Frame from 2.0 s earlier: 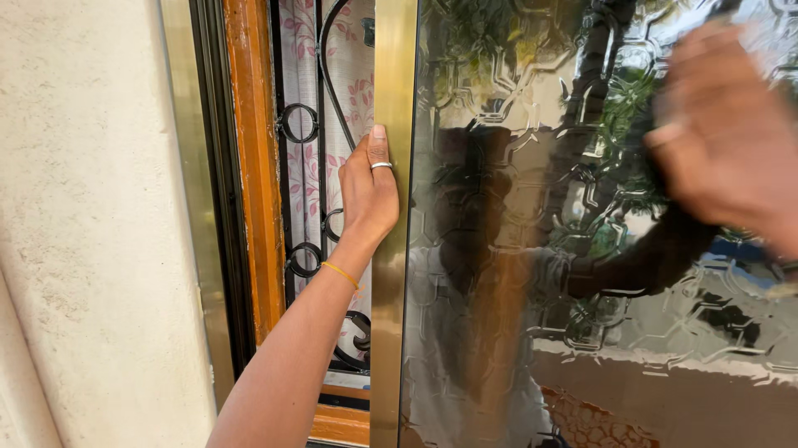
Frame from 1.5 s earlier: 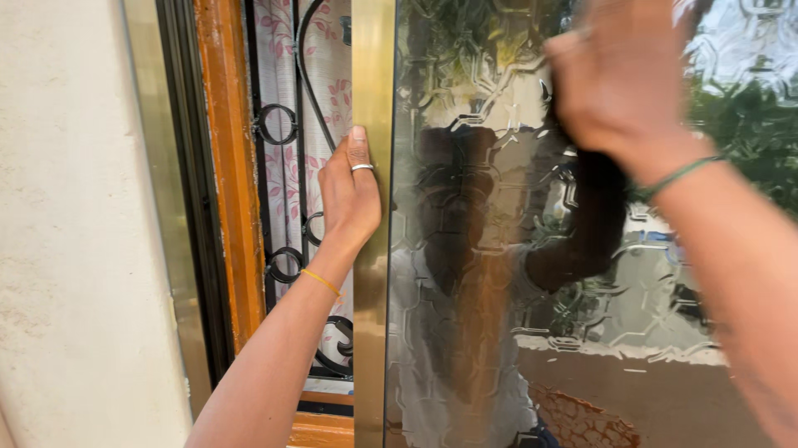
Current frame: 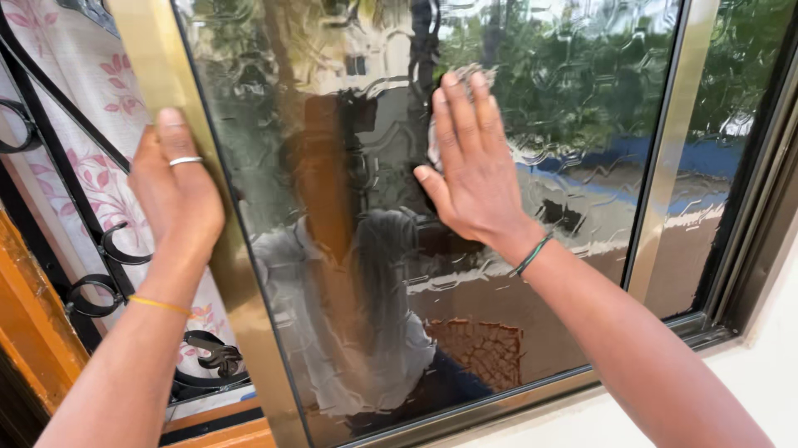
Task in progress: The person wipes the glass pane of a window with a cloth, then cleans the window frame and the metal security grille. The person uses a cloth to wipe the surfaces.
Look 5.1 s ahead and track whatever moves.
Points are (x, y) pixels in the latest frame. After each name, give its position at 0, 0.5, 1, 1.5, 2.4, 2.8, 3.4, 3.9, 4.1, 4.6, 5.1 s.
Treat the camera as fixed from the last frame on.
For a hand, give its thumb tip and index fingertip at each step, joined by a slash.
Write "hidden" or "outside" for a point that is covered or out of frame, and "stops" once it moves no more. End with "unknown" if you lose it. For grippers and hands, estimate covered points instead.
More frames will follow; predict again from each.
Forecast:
grey cleaning cloth: (459, 106) (504, 112) (563, 122) (583, 120) (569, 76) (518, 89) (465, 161) (390, 149) (397, 223) (420, 244) (420, 375)
sliding textured glass window pane with gold frame: (430, 187) (525, 192) (575, 189) (579, 194) (589, 187) (573, 193) (533, 234) stops
left hand: (171, 114)/(188, 140) (352, 160)/(274, 117) (423, 152)/(361, 108) (443, 149)/(383, 100) (456, 214)/(404, 153) (456, 217)/(400, 158) (456, 233)/(401, 186) (459, 307)/(409, 257) (458, 326)/(419, 278) (455, 365)/(428, 331) (436, 414)/(428, 395)
right hand: (419, 170)/(442, 93) (465, 176)/(482, 109) (530, 169)/(553, 112) (543, 166)/(573, 109) (526, 119)/(559, 56) (486, 143)/(504, 80) (450, 212)/(451, 158) (384, 202)/(370, 173) (399, 270)/(380, 246) (418, 276)/(400, 262) (430, 400)/(412, 384)

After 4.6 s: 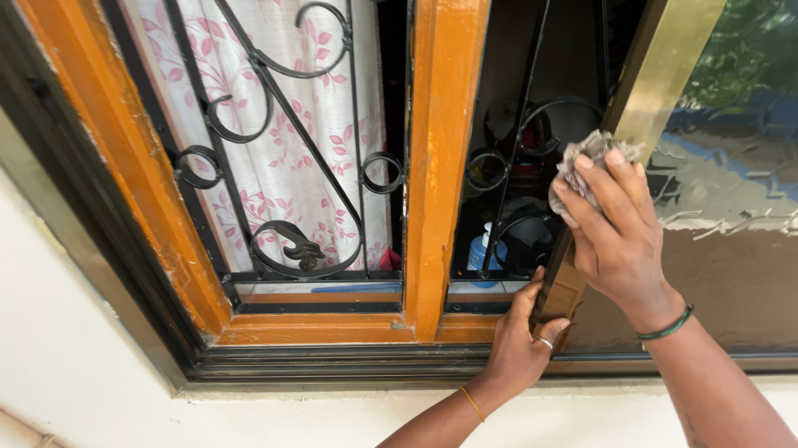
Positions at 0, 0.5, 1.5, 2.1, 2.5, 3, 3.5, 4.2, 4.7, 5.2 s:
grey cleaning cloth: (591, 172) (519, 319) (572, 241) (494, 337) (484, 346) (486, 341) (454, 341) (471, 317) (451, 327) (470, 299)
left hand: (569, 322)/(545, 277) (522, 361)/(517, 340) (527, 365)/(521, 344) (398, 359)/(402, 350) (423, 371)/(422, 363) (445, 353)/(450, 351) outside (390, 345)/(384, 329) (389, 347)/(380, 342) (393, 350)/(379, 343)
right hand: (569, 212)/(557, 189) (524, 348)/(508, 326) (575, 278)/(554, 254) (500, 371)/(487, 345) (494, 359)/(489, 346) (501, 355)/(498, 342) (446, 365)/(452, 339) (482, 339)/(473, 318) (468, 343)/(451, 322) (477, 309)/(467, 300)

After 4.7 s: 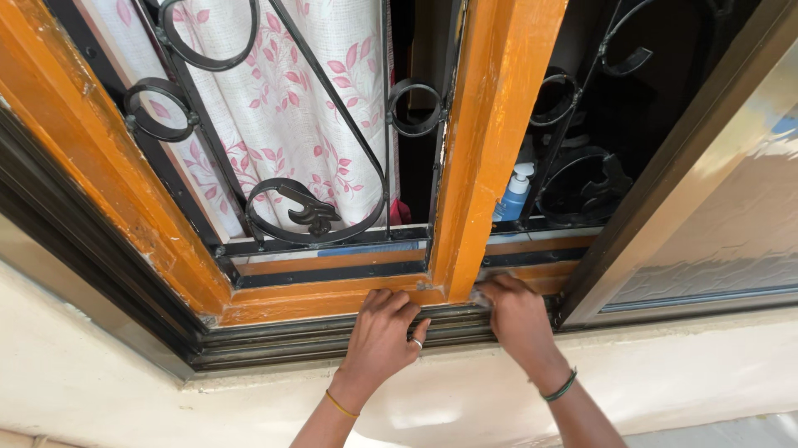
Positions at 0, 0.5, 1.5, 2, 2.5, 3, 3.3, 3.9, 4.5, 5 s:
grey cleaning cloth: (486, 292) (507, 261) (486, 285) (474, 303) (498, 286) (489, 284) (489, 294) (489, 301) (476, 297) (479, 294)
left hand: (425, 324)/(413, 318) (430, 327)/(414, 319) (430, 328)/(414, 320) (428, 329)/(414, 321) (429, 329)/(417, 319) (432, 336)/(422, 314) stops
right hand: (507, 308)/(486, 288) (516, 272)/(504, 263) (510, 304)/(481, 297) (495, 293)/(476, 278) (510, 284)/(498, 272) (502, 309)/(482, 297) (520, 326)/(489, 307) (500, 330)/(485, 311) (497, 325)/(485, 309) (505, 312)/(492, 297)

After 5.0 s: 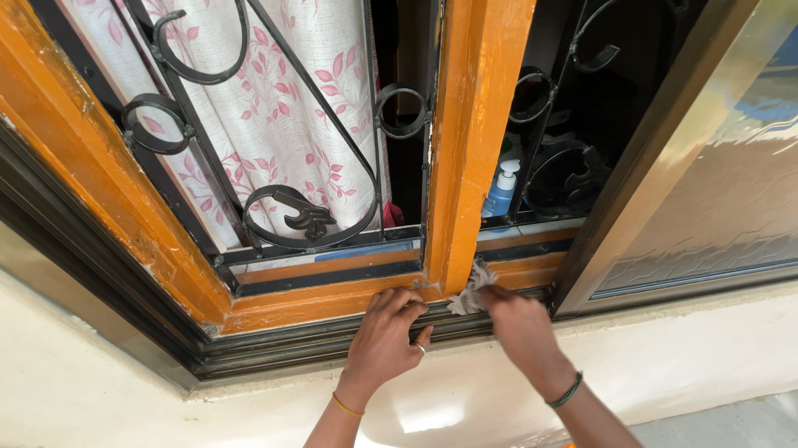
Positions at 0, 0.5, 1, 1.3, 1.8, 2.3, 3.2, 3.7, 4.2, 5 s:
grey cleaning cloth: (474, 290) (499, 262) (512, 259) (517, 259) (508, 259) (480, 306) (462, 332) (440, 343) (423, 350) (484, 329)
left hand: (429, 331)/(422, 313) (429, 333)/(422, 315) (428, 332)/(423, 316) (429, 334)/(423, 316) (430, 333)/(423, 316) (427, 332)/(421, 317) (424, 329)/(421, 318) (417, 327)/(419, 326) (419, 317)/(421, 311) (420, 317)/(408, 278)
right hand: (500, 305)/(487, 292) (507, 296)/(512, 304) (510, 287)/(499, 255) (509, 283)/(502, 255) (519, 283)/(509, 258) (520, 306)/(492, 288) (468, 361)/(455, 352) (442, 374)/(426, 360) (411, 376)/(403, 352) (486, 347)/(476, 326)

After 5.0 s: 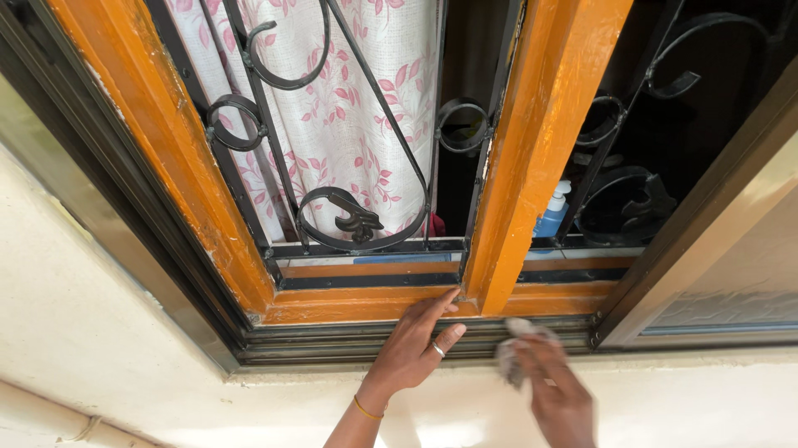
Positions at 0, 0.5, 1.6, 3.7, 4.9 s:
grey cleaning cloth: (524, 348) (474, 351) (461, 355) (537, 336) (488, 316)
left hand: (462, 329)/(451, 288) (460, 328)/(445, 283) (463, 340)/(456, 313) outside (399, 316)/(390, 303)
right hand: (524, 367)/(516, 345) (480, 373)/(468, 354) (474, 379)/(456, 355) (535, 354)/(538, 331) (516, 328)/(503, 312)

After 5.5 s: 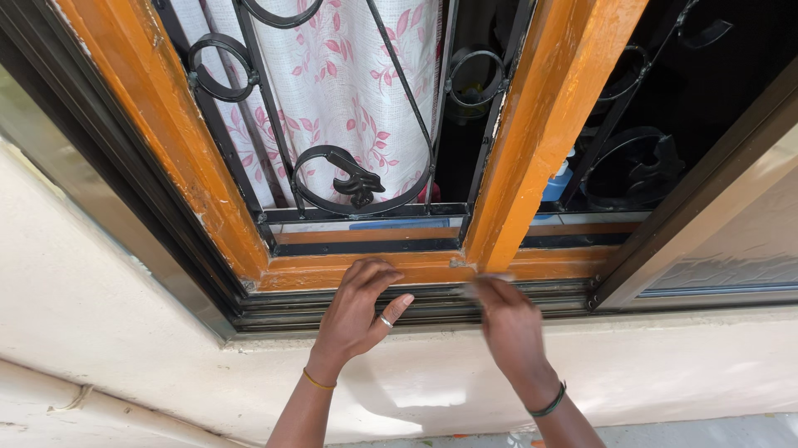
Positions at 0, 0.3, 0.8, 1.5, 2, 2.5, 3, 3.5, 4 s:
grey cleaning cloth: (486, 286) (453, 270) (432, 263) (433, 241) (400, 259) (434, 270) (462, 291) (483, 304) (402, 326)
left hand: (414, 301)/(399, 280) (397, 292)/(393, 276) (383, 291)/(383, 262) (377, 292)/(380, 256) (374, 288)/(366, 240) (374, 285)/(366, 242) (391, 290)/(388, 259) stops
right hand: (480, 299)/(466, 281) (459, 290)/(439, 268) (442, 278)/(428, 255) (435, 275)/(420, 243) (422, 272)/(409, 245) (450, 291)/(438, 266) (474, 310)/(470, 279) (513, 341)/(483, 316) (429, 351)/(412, 337)

